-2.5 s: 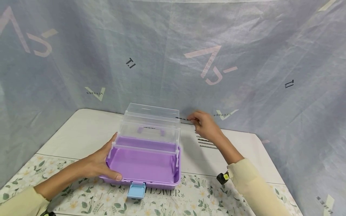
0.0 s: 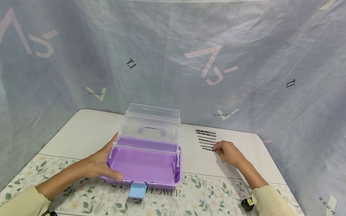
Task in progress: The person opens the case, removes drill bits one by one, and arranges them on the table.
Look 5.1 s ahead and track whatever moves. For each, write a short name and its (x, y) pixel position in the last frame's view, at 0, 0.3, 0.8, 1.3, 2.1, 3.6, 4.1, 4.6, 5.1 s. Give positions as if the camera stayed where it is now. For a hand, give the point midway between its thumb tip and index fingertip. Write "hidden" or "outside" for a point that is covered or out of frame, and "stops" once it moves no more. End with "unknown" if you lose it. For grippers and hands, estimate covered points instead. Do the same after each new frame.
small dark twist drill bit: (152, 128) (152, 128) (152, 128) (152, 128) (152, 128) (155, 123) (171, 120) (193, 127) (205, 138)
right hand: (216, 152) (216, 151) (204, 138) (186, 124) (161, 125) (162, 122) (177, 121) (199, 128) (209, 139)

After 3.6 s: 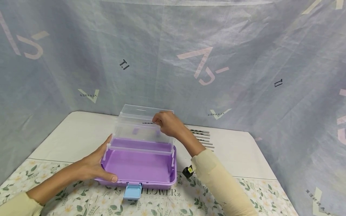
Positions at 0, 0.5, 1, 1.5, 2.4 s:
small dark twist drill bit: (149, 124) (165, 120) (187, 126) (199, 137) hidden
right hand: (156, 123) (171, 121) (193, 128) (203, 138) unknown

